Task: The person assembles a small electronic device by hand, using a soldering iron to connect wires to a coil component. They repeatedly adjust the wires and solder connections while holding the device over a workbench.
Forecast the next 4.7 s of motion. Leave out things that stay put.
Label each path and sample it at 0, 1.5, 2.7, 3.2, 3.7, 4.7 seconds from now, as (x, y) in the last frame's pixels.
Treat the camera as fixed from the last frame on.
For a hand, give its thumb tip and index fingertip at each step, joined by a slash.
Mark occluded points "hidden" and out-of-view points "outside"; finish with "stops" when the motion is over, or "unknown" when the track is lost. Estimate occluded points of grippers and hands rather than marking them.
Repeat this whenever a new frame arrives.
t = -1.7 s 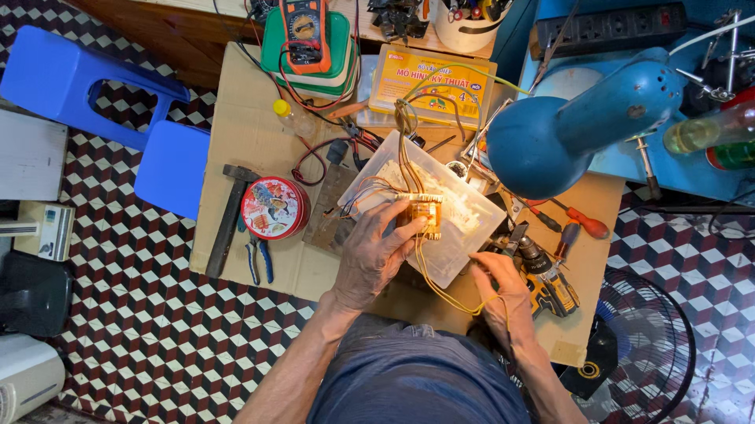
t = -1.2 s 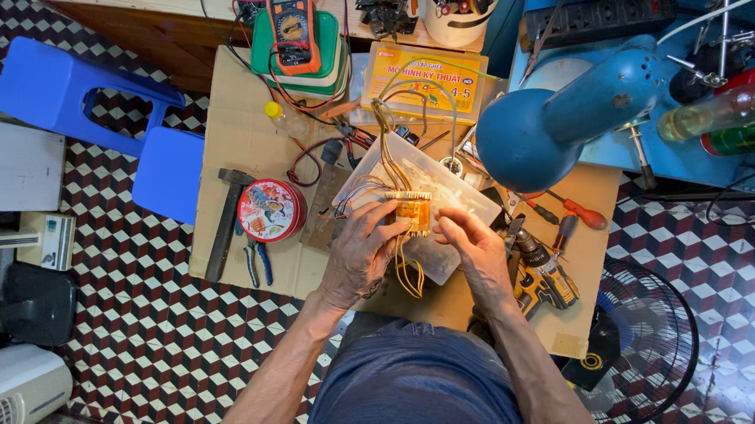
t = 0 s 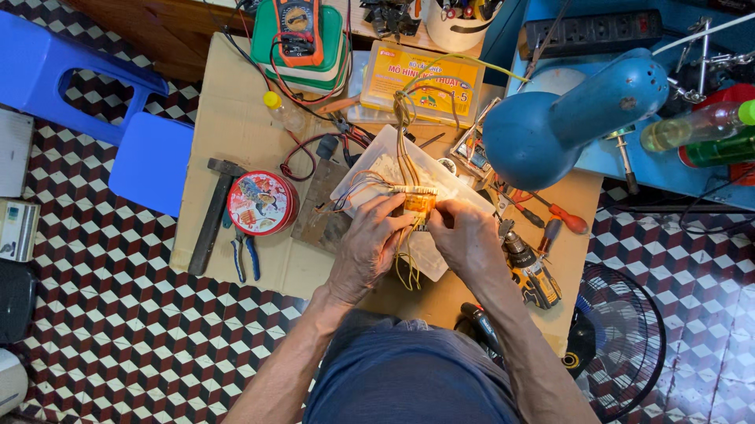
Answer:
copper coil transformer with wires: (418, 207) (415, 209) (405, 201) (388, 195) (401, 189) (419, 191)
left hand: (405, 233)/(408, 215) (403, 234)/(410, 214) (425, 224)/(383, 167) (401, 216)/(362, 165) (380, 203)/(363, 165) (412, 186)/(396, 161)
right hand: (435, 210)/(434, 208) (441, 209)/(445, 214) (434, 203)/(428, 210) (423, 194)/(413, 206) (459, 192)/(449, 194) (441, 204)/(451, 186)

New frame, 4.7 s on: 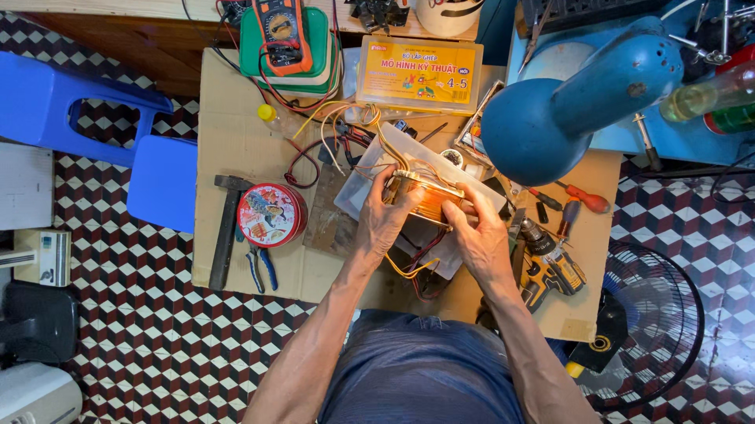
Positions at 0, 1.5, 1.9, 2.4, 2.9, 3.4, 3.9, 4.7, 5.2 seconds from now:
copper coil transformer with wires: (426, 199) (419, 191) (427, 196) (477, 212) stops
green utility knife: (511, 249) (511, 249) (511, 249) (520, 249) (566, 288) (549, 288) (553, 265) (531, 257) (578, 280)
left hand: (418, 194)/(401, 167) (383, 176)/(405, 177) (401, 190)/(389, 167) (449, 227)/(419, 192) (499, 281)/(496, 251) (511, 269)/(511, 238) (521, 152)/(516, 122) outside (492, 328)/(530, 301)
right hand: (450, 209)/(459, 188) (442, 230)/(452, 192) (466, 271)/(468, 250) (512, 259)/(532, 254) (575, 287)/(559, 286) (555, 271)/(533, 277) (558, 253)/(539, 251) (519, 266)/(516, 258) (527, 237)/(490, 214)

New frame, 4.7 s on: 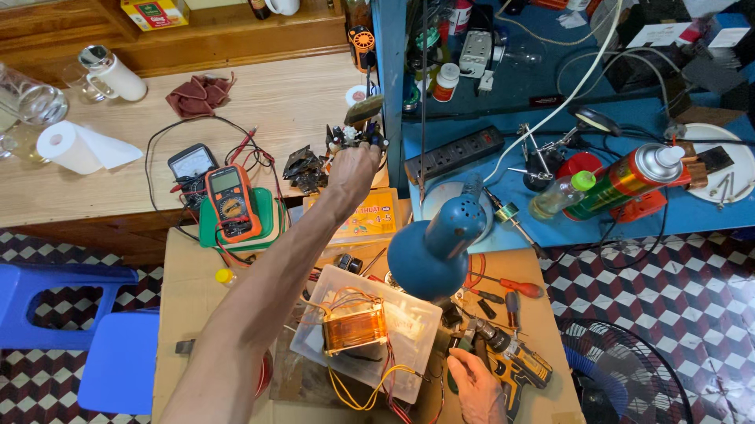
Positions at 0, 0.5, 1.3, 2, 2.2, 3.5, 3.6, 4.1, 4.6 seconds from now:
yellow and black utility knife: hidden (401, 331) (460, 371) (460, 337) (456, 335) (454, 346) (461, 349) (452, 363) (442, 352)
left hand: (366, 159)/(368, 159) (378, 418)/(392, 383) (447, 343)/(450, 329) (451, 332)/(459, 326) (447, 329)/(456, 329) (453, 351)/(461, 355) (453, 350)/(462, 358) (445, 347)/(453, 355) (432, 338)/(436, 356)
right hand: (454, 363)/(454, 356) (407, 332)/(384, 319) (480, 371)/(456, 371) (469, 361)/(476, 357) (461, 354)/(472, 352) (462, 360)/(467, 358) (465, 361)/(474, 363) (463, 358)/(468, 371) (444, 355)/(447, 359)

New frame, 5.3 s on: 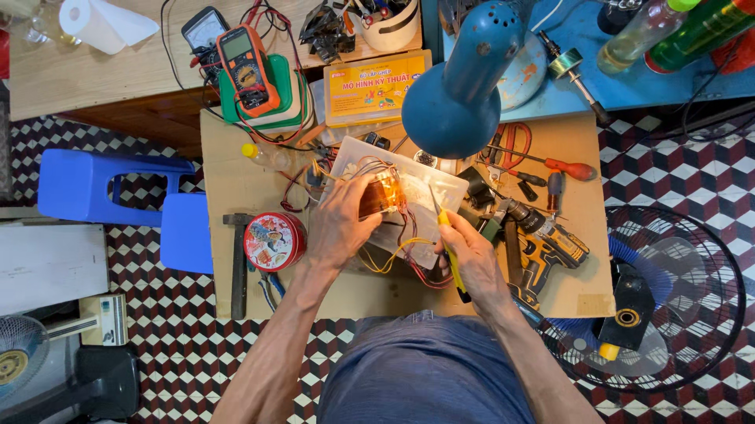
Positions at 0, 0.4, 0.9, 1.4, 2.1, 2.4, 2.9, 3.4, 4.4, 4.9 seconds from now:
yellow and black utility knife: (449, 245) (465, 254) (429, 247) (419, 247) (423, 248) (425, 250) (431, 256) (432, 261) (409, 284) (423, 248)
left hand: (381, 215)/(373, 175) (385, 215)/(364, 177) (378, 218)/(354, 183) (372, 222)/(351, 181) (352, 187)/(360, 176) (355, 187)/(362, 176) (355, 189)/(362, 179) (357, 189)/(363, 178) (364, 205)/(346, 185) (358, 211)/(342, 184)
right hand: (446, 227)/(438, 211) (464, 228)/(454, 210) (420, 211)/(406, 201) (411, 205)/(399, 229) (419, 209)/(404, 200) (422, 210)/(406, 203) (428, 216)/(411, 217) (429, 221)/(411, 217) (386, 247)/(384, 225) (405, 202)/(400, 189)

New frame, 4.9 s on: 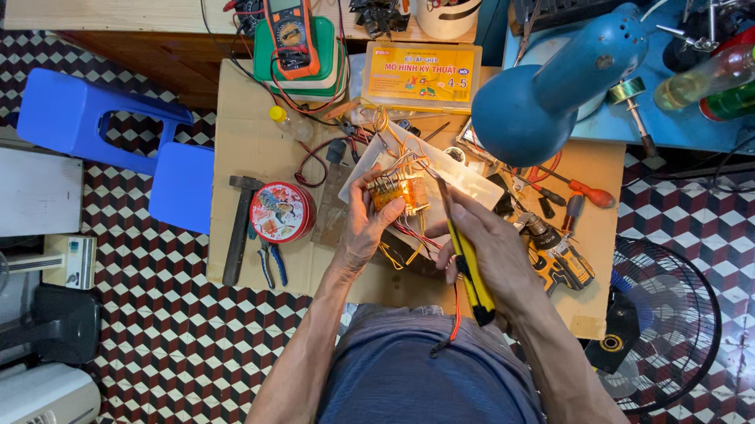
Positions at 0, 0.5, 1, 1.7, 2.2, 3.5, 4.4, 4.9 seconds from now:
yellow and black utility knife: (466, 254) (444, 251) (442, 251) (445, 251) (447, 255) (442, 264) (439, 258) (440, 266)
right hand: (460, 206)/(447, 190) (436, 206)/(417, 210) (431, 206)/(416, 196) (429, 203)/(419, 196) (428, 207)/(424, 197) (426, 221)/(422, 203) (425, 213)/(420, 197) (426, 221)/(425, 203)

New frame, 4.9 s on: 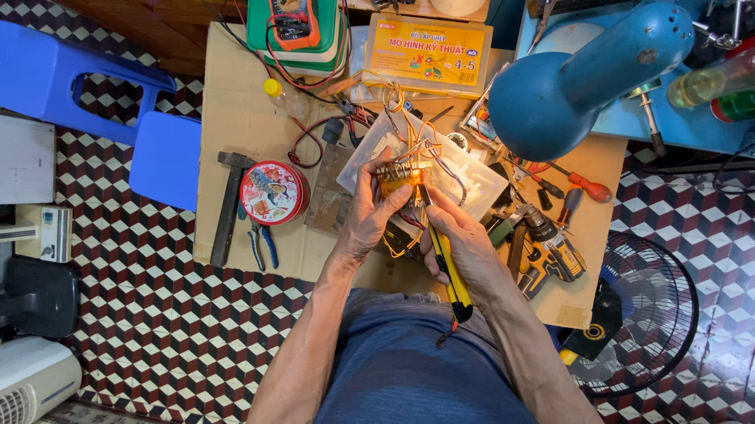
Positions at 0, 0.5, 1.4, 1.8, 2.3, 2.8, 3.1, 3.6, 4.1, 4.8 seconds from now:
yellow and black utility knife: (447, 256) (447, 263) (449, 266) (451, 266) (459, 232) (465, 245) (464, 239) (462, 236) (458, 233) (447, 242)
right hand: (436, 209)/(433, 188) (436, 216)/(432, 193) (437, 221)/(432, 198) (439, 222)/(433, 197) (439, 206)/(436, 200) (446, 238)/(454, 210) (444, 232)/(454, 206) (445, 230)/(450, 204) (441, 228)/(446, 202) (443, 214)/(434, 187)

